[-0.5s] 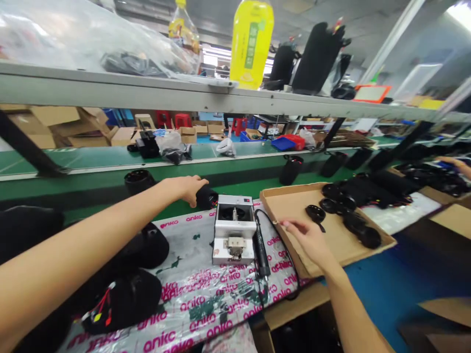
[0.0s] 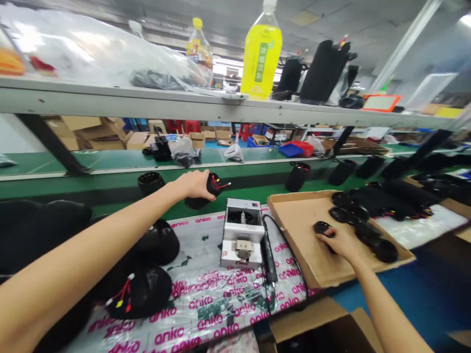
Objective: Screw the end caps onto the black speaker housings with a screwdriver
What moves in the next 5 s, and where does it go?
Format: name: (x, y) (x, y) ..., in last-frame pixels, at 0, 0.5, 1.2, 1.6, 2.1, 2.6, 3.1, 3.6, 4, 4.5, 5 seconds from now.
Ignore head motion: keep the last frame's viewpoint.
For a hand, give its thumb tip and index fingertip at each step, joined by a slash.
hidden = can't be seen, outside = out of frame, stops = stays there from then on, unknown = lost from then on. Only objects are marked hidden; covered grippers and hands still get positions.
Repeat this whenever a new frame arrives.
black speaker housing: (204, 189) (203, 308) (204, 291) (204, 286) (198, 286) stops
black end cap with strap: (323, 229) (281, 270) (245, 267) (241, 269) (237, 267) (238, 268) (243, 277) (249, 288) (240, 261) (234, 265) (221, 277)
left hand: (215, 201)/(209, 180) outside/(201, 269) (210, 298)/(212, 304) (211, 276)/(212, 279) (209, 274)/(209, 279) (211, 273)/(202, 272) (212, 271)/(191, 300) (213, 272)/(211, 272) (211, 277)/(215, 279) (213, 280)/(215, 284) (210, 285)/(208, 289)
right hand: (319, 227)/(323, 229) (303, 289)/(271, 245) (258, 264)/(237, 253) (253, 267)/(230, 253) (246, 269)/(226, 252) (239, 284)/(235, 243) (248, 287)/(237, 256) (254, 305)/(245, 260) (242, 270)/(234, 241) (235, 273)/(228, 244) (223, 292)/(215, 254)

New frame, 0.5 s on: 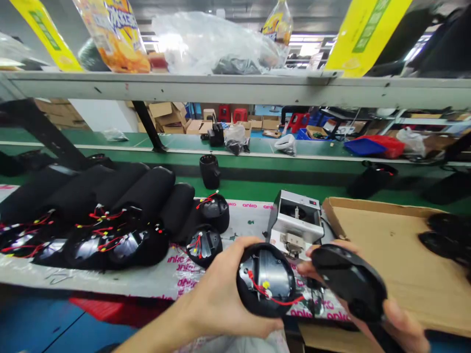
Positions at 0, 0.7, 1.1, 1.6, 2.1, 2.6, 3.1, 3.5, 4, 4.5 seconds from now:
black speaker housing: (266, 280) (260, 267) (260, 263) (255, 260) stops
black end cap with strap: (349, 279) (297, 261) (295, 262) (294, 258) (299, 259) (298, 270) (308, 282) (299, 253) (292, 255) (281, 261)
left hand: (273, 325)/(266, 247) (264, 275)/(268, 281) (266, 257)/(269, 259) (265, 255)/(266, 258) (268, 254)/(261, 251) (269, 252)/(250, 270) (268, 254)/(268, 253) (267, 258)/(273, 261) (269, 261)/(273, 265) (267, 264)/(266, 266)
right hand: (389, 310)/(334, 250) (315, 263)/(290, 245) (311, 264)/(284, 243) (309, 263)/(282, 241) (308, 274)/(296, 235) (309, 281)/(291, 248) (320, 300)/(303, 255) (307, 263)/(292, 232) (297, 263)/(287, 233) (288, 275)/(275, 239)

